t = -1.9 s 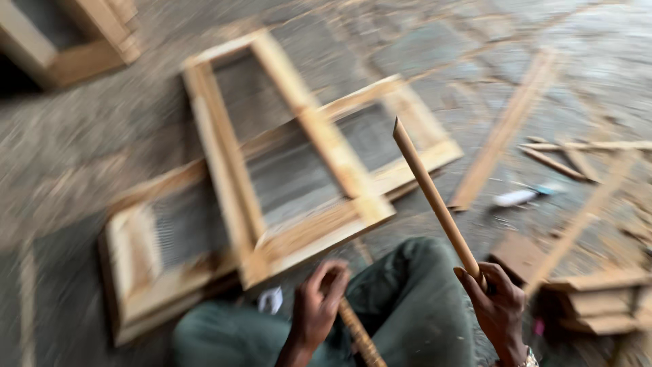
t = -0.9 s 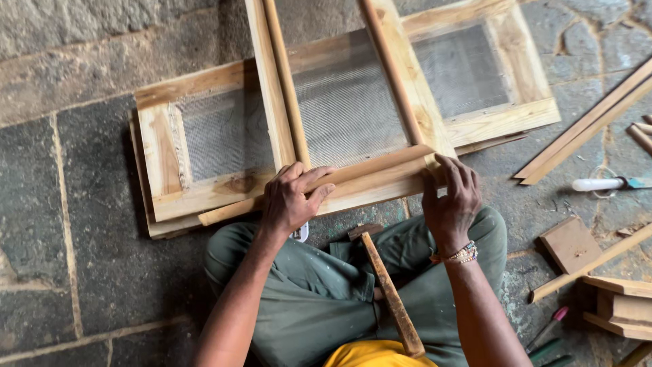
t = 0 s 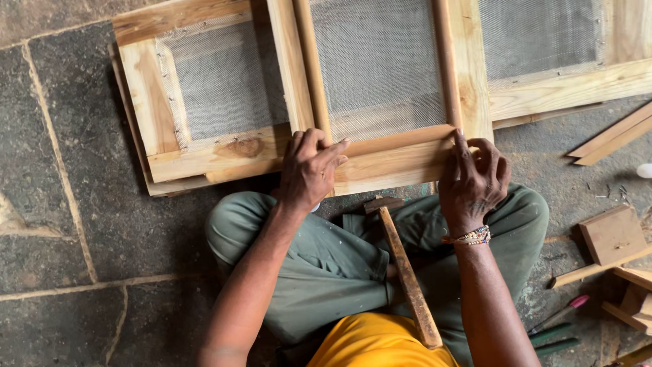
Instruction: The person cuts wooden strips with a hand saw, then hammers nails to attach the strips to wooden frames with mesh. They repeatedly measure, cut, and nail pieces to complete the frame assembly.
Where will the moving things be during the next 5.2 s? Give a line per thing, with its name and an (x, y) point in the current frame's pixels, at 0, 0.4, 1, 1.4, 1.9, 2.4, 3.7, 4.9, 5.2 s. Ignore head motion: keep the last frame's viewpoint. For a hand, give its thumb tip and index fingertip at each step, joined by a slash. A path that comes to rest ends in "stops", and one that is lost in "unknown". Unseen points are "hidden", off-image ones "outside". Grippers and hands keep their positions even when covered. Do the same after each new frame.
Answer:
rounded wooden trim strip: (331, 153) (332, 152) (335, 149) (335, 151) (362, 142) (477, 136) (317, 155) (333, 151) (336, 146)
left hand: (347, 158)/(347, 141) (359, 155)/(374, 143) (315, 163)/(317, 143) (317, 162)/(315, 145) (341, 153)/(338, 140) (449, 144)/(449, 128) (304, 164)/(302, 150) (322, 157)/(323, 140) (320, 155)/(321, 137)
right hand: (457, 149)/(458, 132) (457, 157)/(455, 139) (456, 159)/(453, 144) (452, 159)/(449, 142) (452, 154)/(461, 148) (454, 157)/(459, 158) (453, 150)/(462, 142) (453, 154)/(461, 137) (448, 162)/(459, 141)

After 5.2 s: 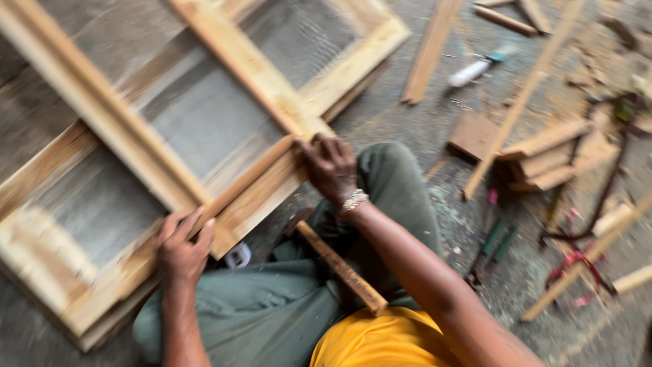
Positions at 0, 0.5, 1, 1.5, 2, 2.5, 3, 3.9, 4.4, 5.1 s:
rounded wooden trim strip: (212, 209) (216, 206) (225, 202) (229, 202) (231, 199) (229, 195) (221, 199) (224, 199) (233, 198) (222, 205)
left hand: (210, 222)/(201, 208) (209, 218)/(199, 207) (212, 221)/(202, 208) (215, 220)/(203, 207) (211, 218)/(198, 210) (220, 211)/(213, 198) (220, 211)/(209, 197) (209, 224)/(201, 209) (208, 227)/(199, 212) (209, 225)/(196, 213)
right hand: (309, 157)/(299, 139) (310, 150)/(305, 134) (316, 152)/(309, 135) (317, 153)/(313, 137) (314, 152)/(312, 134) (318, 149)/(312, 129) (312, 149)/(304, 129) (283, 159)/(291, 143) (301, 163)/(302, 149) (295, 159)/(296, 143)

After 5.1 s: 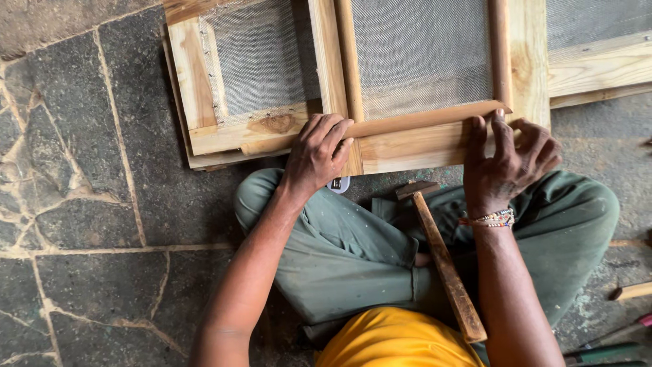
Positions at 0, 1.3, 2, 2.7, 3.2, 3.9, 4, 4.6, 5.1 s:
rounded wooden trim strip: (373, 127) (369, 123) (373, 112) (360, 107) (361, 104) (366, 101) (366, 102) (362, 103) (356, 104)
pen with pink cap: (621, 331) hidden hidden (369, 148) (368, 144) (370, 143) (369, 144) (379, 149) (485, 125)
left hand: (350, 139)/(349, 119) (448, 103)/(458, 108) (460, 109)/(460, 106) (457, 124)/(450, 103) (457, 128)/(452, 109) (460, 131)/(455, 116) (460, 131)/(455, 116) (463, 122)/(458, 111) (456, 97)/(455, 98)
right hand: (480, 133)/(495, 117) outside (566, 203)/(572, 200) (341, 134)/(339, 126) (341, 130)/(341, 125) (345, 127)/(346, 125) (345, 127)/(345, 124) (360, 133)/(362, 126) (476, 102)/(475, 91)

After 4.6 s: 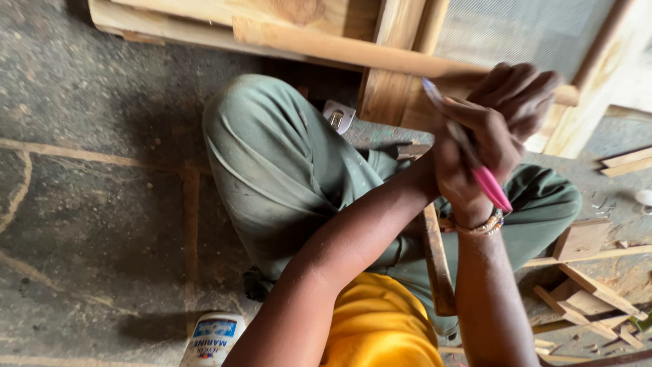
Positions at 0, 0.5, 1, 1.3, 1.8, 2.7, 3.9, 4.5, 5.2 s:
rounded wooden trim strip: (405, 62) (413, 65) (445, 71) (467, 64) (471, 61) outside (638, 301) (623, 303) (614, 295)
pen with pink cap: (467, 147) (567, 137) (581, 130) (603, 131) (605, 113) (551, 310) (517, 302) hidden hidden
left hand: (535, 124)/(531, 109) (546, 93)/(537, 93) (402, 86)/(391, 81) (457, 94)/(456, 88) (498, 95)/(498, 88) outside (593, 290)/(604, 284) (599, 286)/(600, 288) (598, 284)/(609, 288)
right hand: (455, 121)/(462, 111) (575, 108)/(578, 95) (588, 125)/(594, 101) (609, 129)/(623, 102) (614, 113)/(622, 86) (552, 307)/(576, 299) (597, 354)/(570, 339) (598, 350)/(572, 336) (596, 346)/(573, 333)

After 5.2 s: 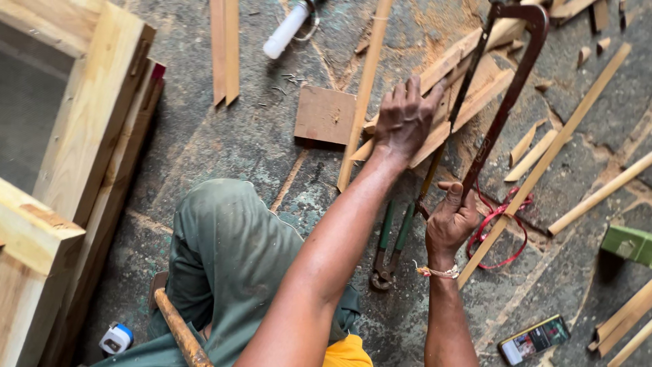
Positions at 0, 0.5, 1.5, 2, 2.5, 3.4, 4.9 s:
rounded wooden trim strip: (453, 76) (445, 82) (433, 89) (431, 88) (432, 82) (432, 92) (440, 76)
hacksaw with dark red frame: (484, 102) (470, 104) (456, 111) (453, 114) (451, 85) (458, 105) (462, 64)
left hand: (427, 92)/(442, 77) (421, 97)/(435, 81) (426, 103)/(431, 82) (432, 107)/(431, 80) (420, 94)/(419, 76) (414, 100)/(427, 80) (418, 104)/(427, 83)
right hand: (457, 186)/(442, 188) (460, 177)/(449, 174) (464, 178)/(470, 156) (461, 177)/(468, 157) (456, 143)/(468, 119) (471, 176)/(475, 156) (469, 133)/(477, 109)

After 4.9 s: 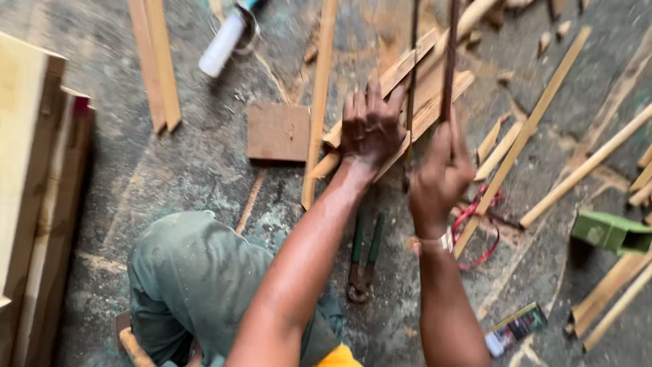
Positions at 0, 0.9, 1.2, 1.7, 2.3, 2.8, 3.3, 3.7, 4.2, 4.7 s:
rounded wooden trim strip: (410, 82) (324, 265) outside outside outside outside outside outside outside outside
hacksaw with dark red frame: (432, 76) (472, 161) (473, 175) (473, 175) (473, 175) hidden hidden hidden hidden hidden
left hand: (389, 111)/(397, 89) (351, 253)/(346, 233) outside outside outside outside outside outside outside outside
right hand: (444, 150)/(450, 122) (470, 233)/(482, 208) outside outside outside outside outside outside outside outside

